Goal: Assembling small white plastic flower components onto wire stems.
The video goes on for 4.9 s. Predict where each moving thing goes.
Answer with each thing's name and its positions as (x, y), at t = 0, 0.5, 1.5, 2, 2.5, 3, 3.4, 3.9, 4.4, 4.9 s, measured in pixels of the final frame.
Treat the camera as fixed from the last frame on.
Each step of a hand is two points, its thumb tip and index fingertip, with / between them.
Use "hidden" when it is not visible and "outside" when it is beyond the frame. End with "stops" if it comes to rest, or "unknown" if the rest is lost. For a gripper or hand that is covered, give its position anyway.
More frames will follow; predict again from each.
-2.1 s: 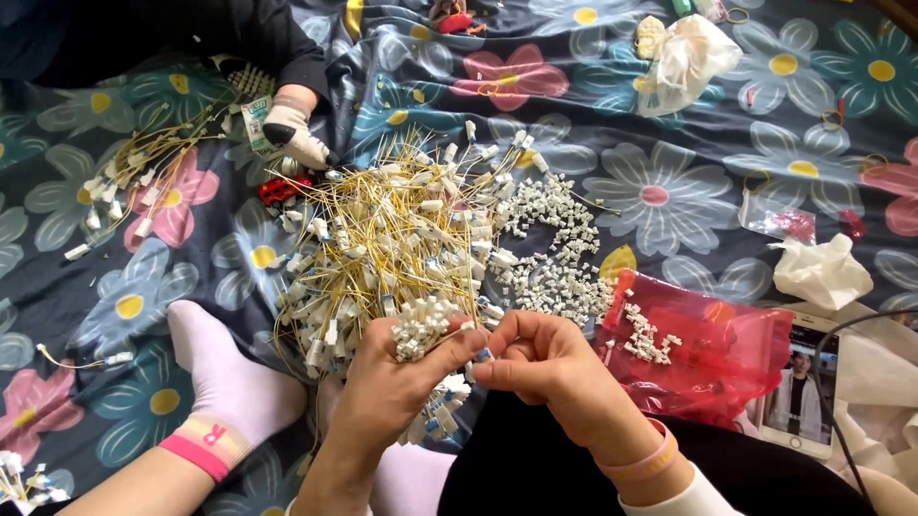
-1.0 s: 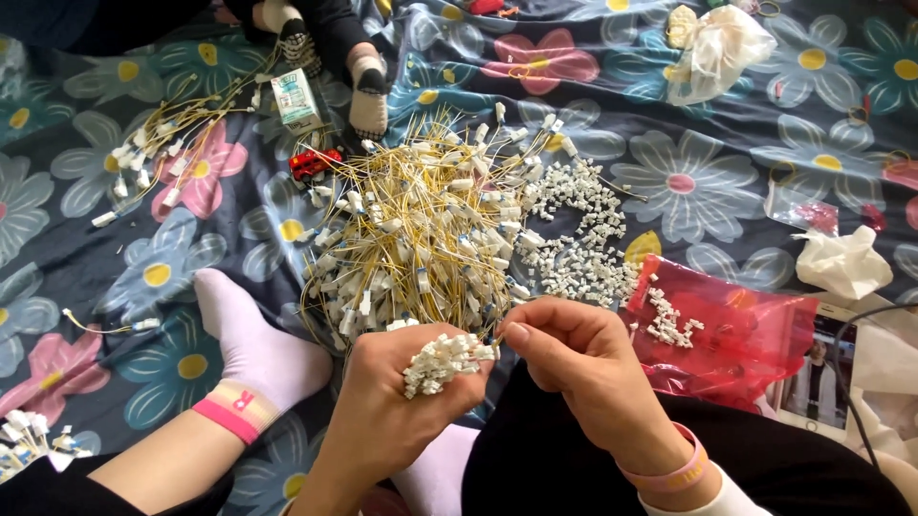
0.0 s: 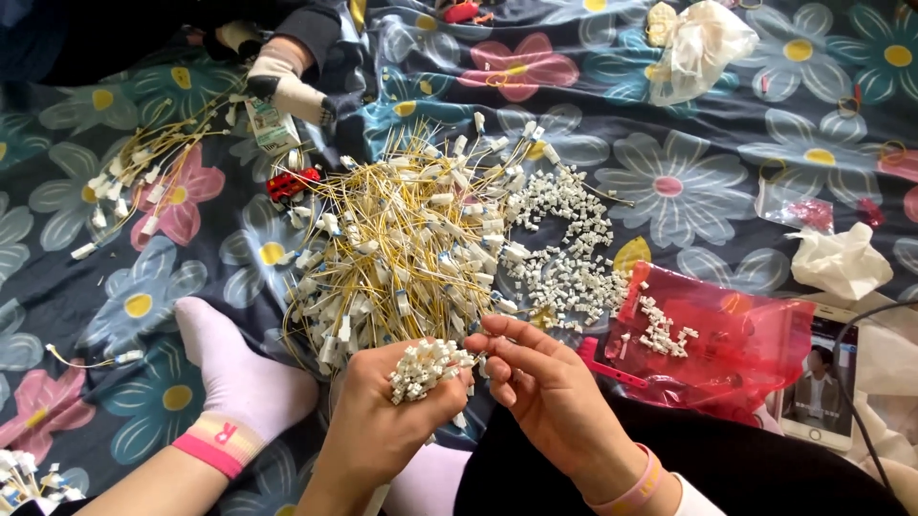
bundle of yellow wires with white connectors: (426, 376) (424, 374) (415, 369) (423, 368) (343, 344) (354, 352) (419, 374) (406, 366) (431, 374) (433, 371)
yellow wire with white plug: hidden hidden hidden hidden hidden (453, 396) (475, 395) (465, 363) (488, 358) (488, 363)
left hand: (467, 381)/(445, 405) (463, 384)/(464, 399) (457, 367)/(442, 390) (463, 370)/(449, 393) (392, 314)/(411, 354) (409, 347)/(400, 361) (472, 370)/(481, 368) (461, 356)/(467, 361) (483, 371)/(476, 379) (486, 369)/(472, 393)
right hand: (496, 348)/(484, 327) (503, 352)/(489, 343) (492, 374)/(486, 355) (488, 366)/(484, 353) (492, 348)/(494, 356) (451, 406)/(468, 423) (475, 394)/(480, 422) (482, 374)/(462, 371) (506, 344)/(505, 356) (505, 347)/(500, 361)

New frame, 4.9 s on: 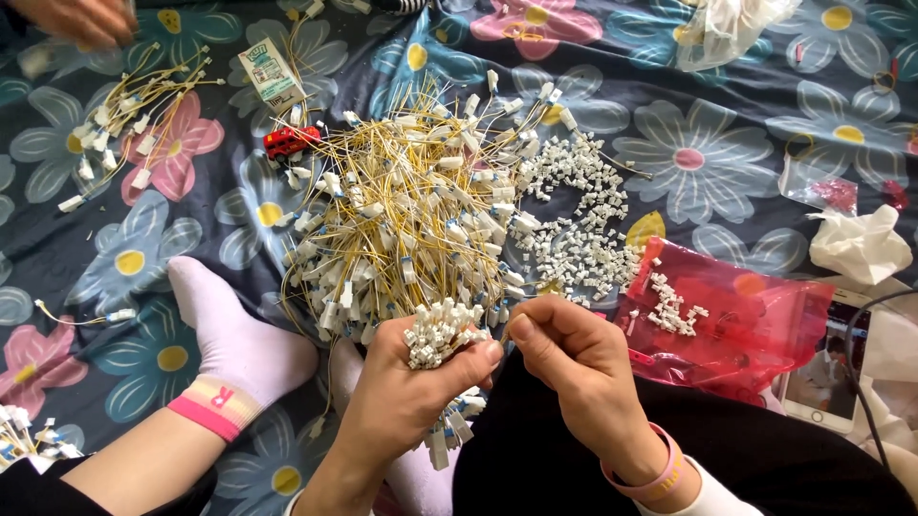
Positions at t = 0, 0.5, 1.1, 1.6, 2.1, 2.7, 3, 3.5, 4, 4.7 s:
bundle of yellow wires with white connectors: (442, 347) (425, 335) (434, 345) (438, 350) (440, 351) (436, 341) (422, 336) (360, 321) (430, 356) (415, 335)
yellow wire with white plug: (499, 341) (475, 329) (484, 345) (493, 350) (491, 352) (482, 342) hidden hidden hidden hidden
yellow wire with white plug: hidden hidden hidden hidden hidden hidden hidden (474, 339) (488, 365) (455, 393)
left hand: (498, 347)/(482, 371) (470, 334)/(457, 361) (477, 353)/(459, 368) (481, 360)/(461, 374) (480, 360)/(462, 376) (481, 352)/(462, 365) (464, 320)/(466, 339) (412, 303)/(422, 312) (477, 360)/(476, 363) (469, 316)/(477, 354)
right hand: (519, 325)/(512, 339) (508, 319)/(495, 309) (514, 331)/(494, 323) (513, 345)/(496, 333) (510, 348)/(494, 332) (495, 348)/(481, 339) (515, 304)/(500, 298) (476, 349)/(493, 363) (481, 390)/(498, 413) (448, 464)/(474, 468)

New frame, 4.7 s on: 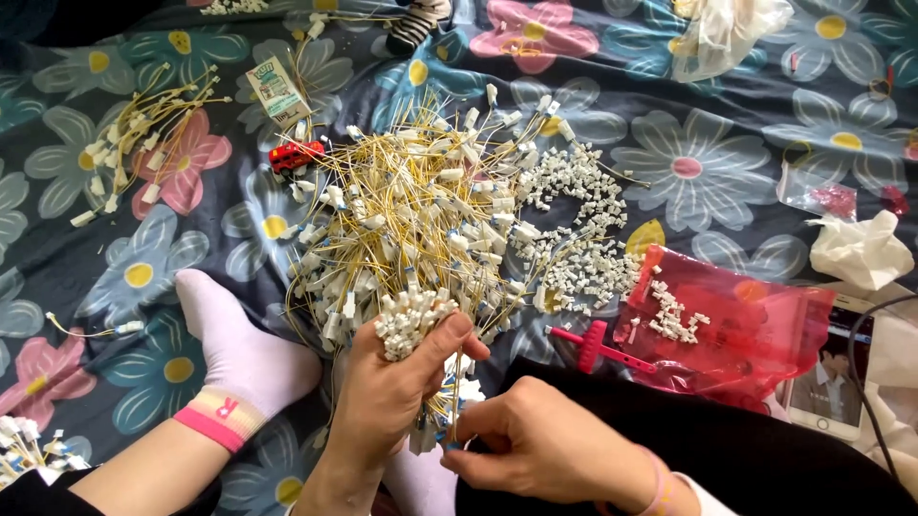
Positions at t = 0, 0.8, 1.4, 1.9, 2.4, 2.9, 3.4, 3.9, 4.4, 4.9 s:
bundle of yellow wires with white connectors: (416, 337) (458, 364) (439, 350) (442, 359) (451, 360) (459, 377) (441, 356) (438, 356) (440, 348) (437, 348)
yellow wire with white plug: (456, 394) (507, 336) (488, 331) (494, 359) (492, 365) (502, 377) (493, 360) (494, 359) (487, 350) (478, 346)
left hand: (469, 319)/(477, 355) (508, 364)/(503, 357) (487, 345)/(488, 343) (497, 375)/(472, 390) (495, 384)/(497, 396) (498, 404)/(482, 406) (489, 377)/(465, 387) (490, 373)/(466, 384) (493, 365)/(480, 368) (480, 351)/(468, 371)
right hand: (450, 466)/(476, 469) (524, 329)/(503, 334) (514, 334)/(496, 312) (512, 349)/(501, 342) (495, 364)/(484, 354) (497, 368)/(478, 356) (508, 341)/(496, 346) (508, 353)/(497, 345) (501, 353)/(493, 345) (496, 354)/(488, 344)

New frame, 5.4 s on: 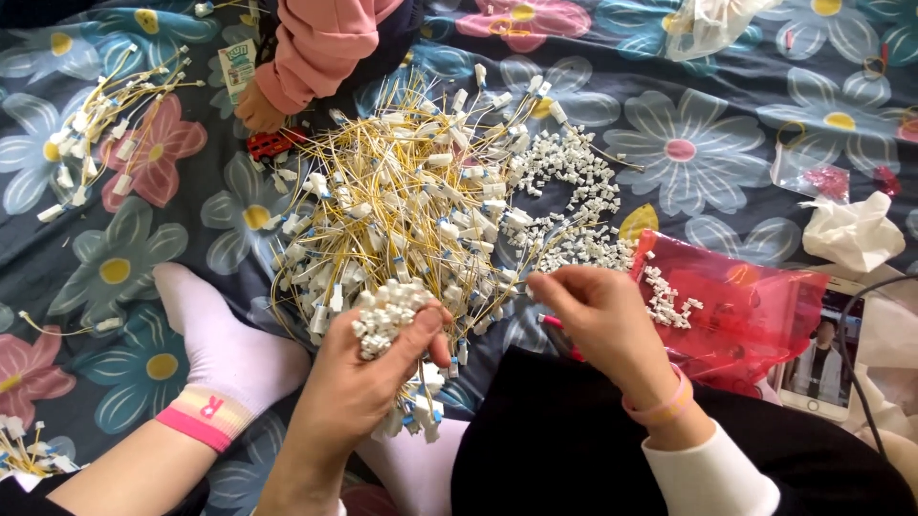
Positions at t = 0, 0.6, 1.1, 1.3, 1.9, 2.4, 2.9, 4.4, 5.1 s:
bundle of yellow wires with white connectors: (396, 333) (410, 332) (455, 338) (440, 339) (420, 340) (430, 345) (429, 335) stops
yellow wire with white plug: hidden (481, 303) (487, 328) (475, 354) (484, 322) (497, 327) (485, 329) (485, 336) (480, 336)
left hand: (441, 312)/(450, 352) (455, 325)/(456, 312) (490, 339)/(471, 354) (481, 334)/(471, 337) (475, 337)/(478, 339) (489, 342)/(484, 348) (480, 336)/(474, 352) (475, 338)/(466, 359) (472, 339)/(463, 352)
right hand: (525, 288)/(548, 317) (472, 315)/(476, 317) (471, 355)/(505, 367) (454, 386)/(511, 380) (497, 333)/(480, 324) (511, 316)/(502, 320) (501, 318)/(482, 328) (507, 325)/(491, 310) (493, 331)/(482, 328)

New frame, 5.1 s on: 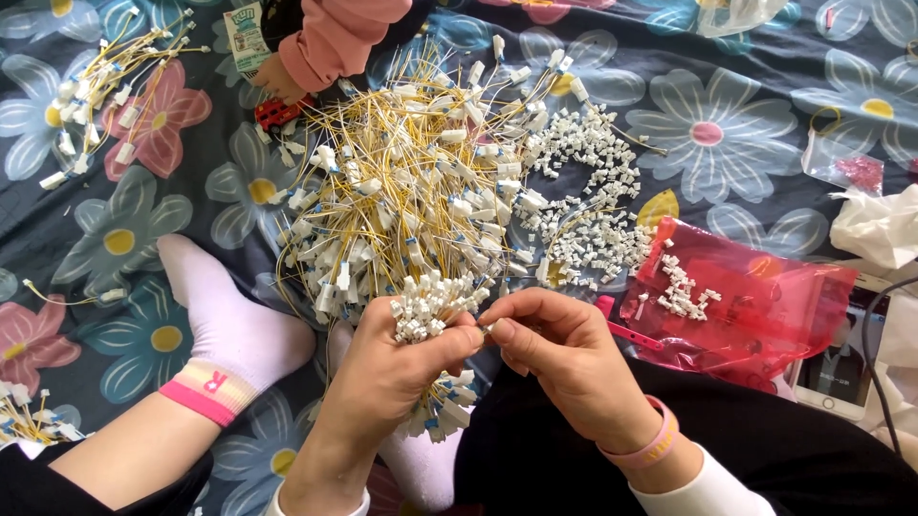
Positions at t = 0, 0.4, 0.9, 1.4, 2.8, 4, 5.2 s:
bundle of yellow wires with white connectors: (433, 322) (430, 323) (390, 319) (434, 319) (440, 340) (440, 338) (426, 336)
yellow wire with white plug: hidden hidden (503, 268) (487, 316) (463, 382) (439, 419) (417, 440)
left hand: (476, 332)/(467, 346) (478, 327)/(466, 342) (440, 296)/(455, 334) (482, 311)/(479, 300) (489, 337)/(482, 373) (479, 340)/(471, 383) (471, 353)/(473, 381)
right hand: (498, 326)/(487, 322) (493, 325)/(481, 321) (532, 271)/(558, 281) (490, 328)/(493, 333) (514, 312)/(500, 325) (499, 315)/(481, 296) (496, 343)/(485, 330)

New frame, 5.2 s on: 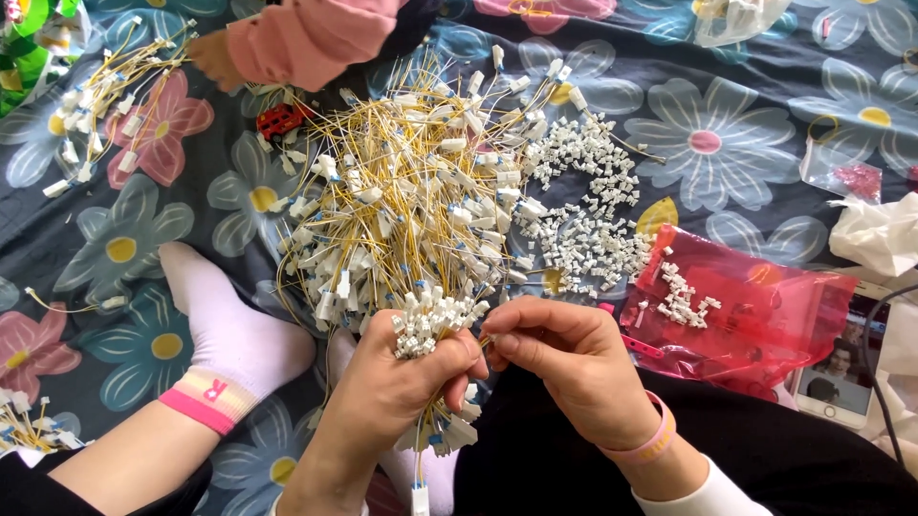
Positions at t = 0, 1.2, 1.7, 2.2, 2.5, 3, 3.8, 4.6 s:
bundle of yellow wires with white connectors: (433, 333) (456, 371) (295, 444) (236, 490) stops
yellow wire with white plug: (423, 437) (476, 420) hidden hidden hidden hidden hidden hidden
yellow wire with white plug: hidden hidden (332, 390) (332, 390) (294, 363) (469, 354) (526, 305) (523, 312)
handful of small white connectors: hidden (567, 238) (642, 212) (636, 245) (586, 277) hidden hidden hidden
left hand: (476, 351)/(479, 379) (478, 337)/(486, 364) (344, 382)/(326, 382) (304, 460)/(263, 416) (303, 394)/(295, 401) (463, 348)/(465, 368) (531, 330)/(529, 354) (528, 331)/(523, 363)
right hand: (501, 342)/(490, 329) (558, 233)/(568, 237) (651, 174)/(643, 197) (627, 190)/(612, 188) (580, 231)/(548, 255) (474, 372)/(455, 378) (543, 296)/(528, 297) (563, 286)/(531, 291)

